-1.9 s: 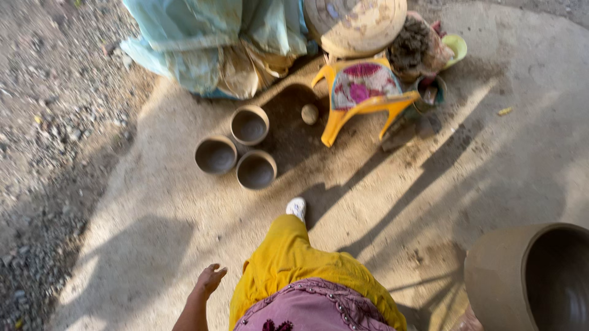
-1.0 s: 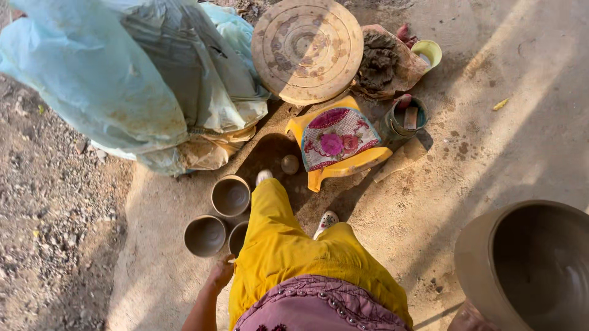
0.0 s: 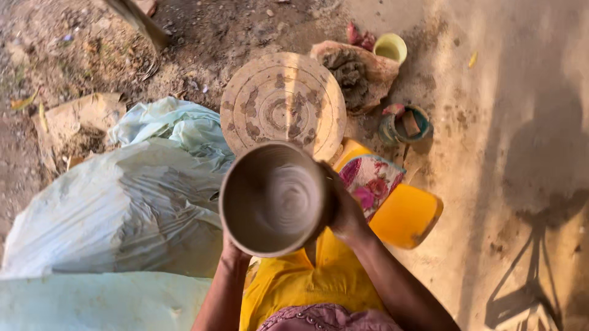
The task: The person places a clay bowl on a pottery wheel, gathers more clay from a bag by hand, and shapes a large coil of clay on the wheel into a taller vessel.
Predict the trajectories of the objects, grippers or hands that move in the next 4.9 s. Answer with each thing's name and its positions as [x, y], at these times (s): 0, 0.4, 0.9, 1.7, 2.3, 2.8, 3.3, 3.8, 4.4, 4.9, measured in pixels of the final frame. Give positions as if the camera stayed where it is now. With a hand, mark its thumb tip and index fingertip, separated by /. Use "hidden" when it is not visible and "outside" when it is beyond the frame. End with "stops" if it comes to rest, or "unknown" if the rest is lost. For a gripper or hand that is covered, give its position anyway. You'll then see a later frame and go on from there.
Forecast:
large clay bowl: [275, 199] [236, 224] [264, 208] [270, 135] [267, 128] stops
round pottery wheel: [283, 109] [283, 109] [283, 109] [283, 109] [283, 109] [283, 109] [283, 109] [283, 109] [283, 109] [264, 133]
left hand: [244, 204]/[253, 188] [203, 237]/[220, 225] [225, 230]/[239, 226] [246, 155]/[244, 150] [253, 158]/[243, 156] [267, 144]/[245, 145] [262, 142]/[241, 147] [255, 181]/[243, 203] [269, 182]/[259, 202] [259, 188]/[253, 196]
right hand: [338, 183]/[321, 168] [277, 185]/[264, 180] [290, 185]/[282, 193] [286, 119]/[284, 118] [297, 106]/[293, 100] [284, 125]/[279, 118] [287, 122]/[290, 108] [307, 102]/[303, 97] [298, 106]/[295, 104] [297, 109]/[294, 107]

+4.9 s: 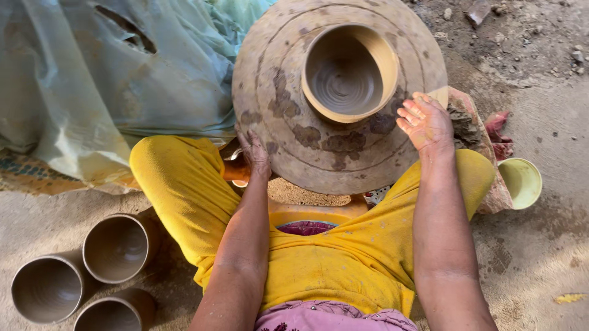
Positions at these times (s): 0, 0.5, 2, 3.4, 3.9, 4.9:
large clay bowl: [350, 74] [349, 76] [359, 62] stops
lump of wet clay: hidden hidden hidden [404, 178] [393, 195] [448, 112]
left hand: [250, 132]/[236, 132] [271, 97]/[302, 97] [331, 101]/[329, 78] [402, 106]/[412, 89] [400, 107]/[410, 89] [450, 91]/[440, 105]
right hand: [420, 100]/[417, 95] [390, 92]/[400, 85] [467, 115]/[510, 101] [393, 180]/[398, 179] [381, 197]/[393, 191] [380, 189]/[413, 176]

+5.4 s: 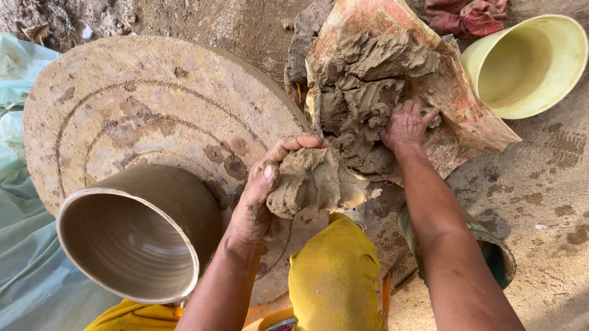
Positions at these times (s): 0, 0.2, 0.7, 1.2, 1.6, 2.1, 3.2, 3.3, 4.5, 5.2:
lump of wet clay: [318, 182] [300, 185] [228, 260] outside outside outside outside outside outside outside
left hand: [270, 170]/[312, 143] [246, 177]/[297, 147] [147, 251]/[229, 211] outside outside/[214, 320] outside outside outside outside outside
right hand: [384, 135]/[401, 112] [407, 120]/[401, 122] [402, 145]/[418, 131] [422, 166]/[426, 147] [530, 239]/[571, 181] outside outside outside outside outside

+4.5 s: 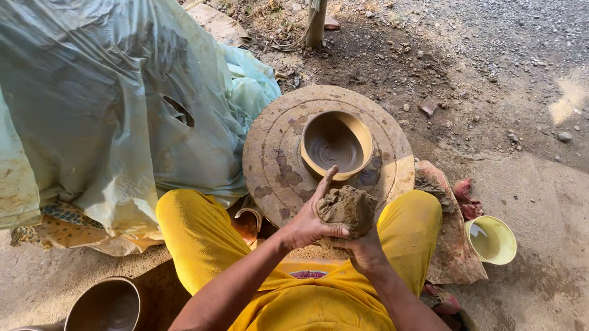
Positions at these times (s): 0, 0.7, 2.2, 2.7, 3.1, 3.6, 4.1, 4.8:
lump of wet clay: [347, 211] [332, 223] [344, 206] [310, 202] [348, 216] [349, 226] [336, 205] [338, 207]
left hand: [349, 236]/[335, 166] [294, 187]/[316, 189] [348, 213]/[312, 169] [291, 176]/[314, 169] [325, 182]/[349, 171] [347, 241]/[342, 158] [340, 212]/[305, 165] [289, 172]/[334, 166]
right hand: [331, 241]/[339, 211] [350, 249]/[352, 219] [338, 203]/[336, 195] [459, 235]/[460, 213] [381, 218]/[372, 188] [354, 261]/[347, 227] [337, 209]/[334, 201] [381, 198]/[396, 169]

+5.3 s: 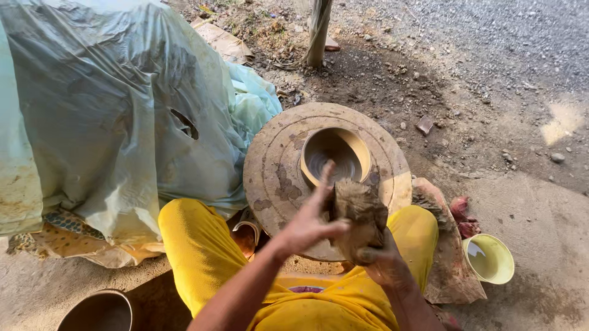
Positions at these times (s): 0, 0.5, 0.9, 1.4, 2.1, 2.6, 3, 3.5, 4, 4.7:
lump of wet clay: [359, 219] [344, 217] [313, 237] [338, 220] [342, 230] [327, 233] [309, 203] [322, 212] [326, 194] [342, 180]
left hand: [356, 229]/[326, 161] [344, 226]/[317, 169] [294, 199]/[311, 202] [309, 183]/[350, 179] [347, 236]/[336, 170] [311, 188]/[320, 179] [283, 177]/[321, 166] [309, 173]/[342, 169] [316, 181]/[336, 168] [327, 161]/[350, 167]
right hand: [358, 248]/[357, 210] [336, 226]/[341, 211] [318, 261]/[317, 232] [352, 212]/[363, 189] [334, 256]/[341, 224] [327, 248]/[328, 223] [376, 199]/[382, 175] [537, 216]/[533, 212] [390, 270]/[398, 245] [381, 263]/[380, 258]

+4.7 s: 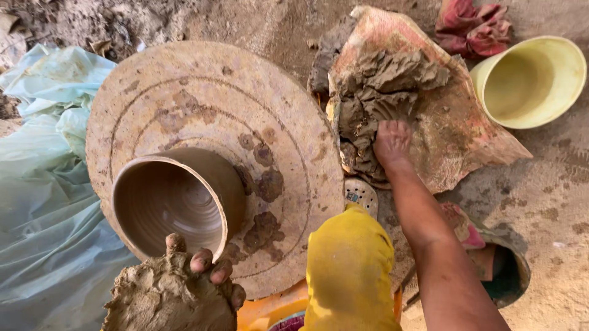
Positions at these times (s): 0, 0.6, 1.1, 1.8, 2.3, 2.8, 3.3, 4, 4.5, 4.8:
lump of wet clay: [170, 296] outside outside outside outside outside outside outside outside outside
left hand: [120, 287]/[173, 242] [133, 327]/[184, 289] outside/[193, 327] outside outside outside outside outside outside outside
right hand: [388, 136]/[385, 127] [383, 171]/[389, 162] [434, 154]/[434, 148] outside outside outside outside outside outside outside

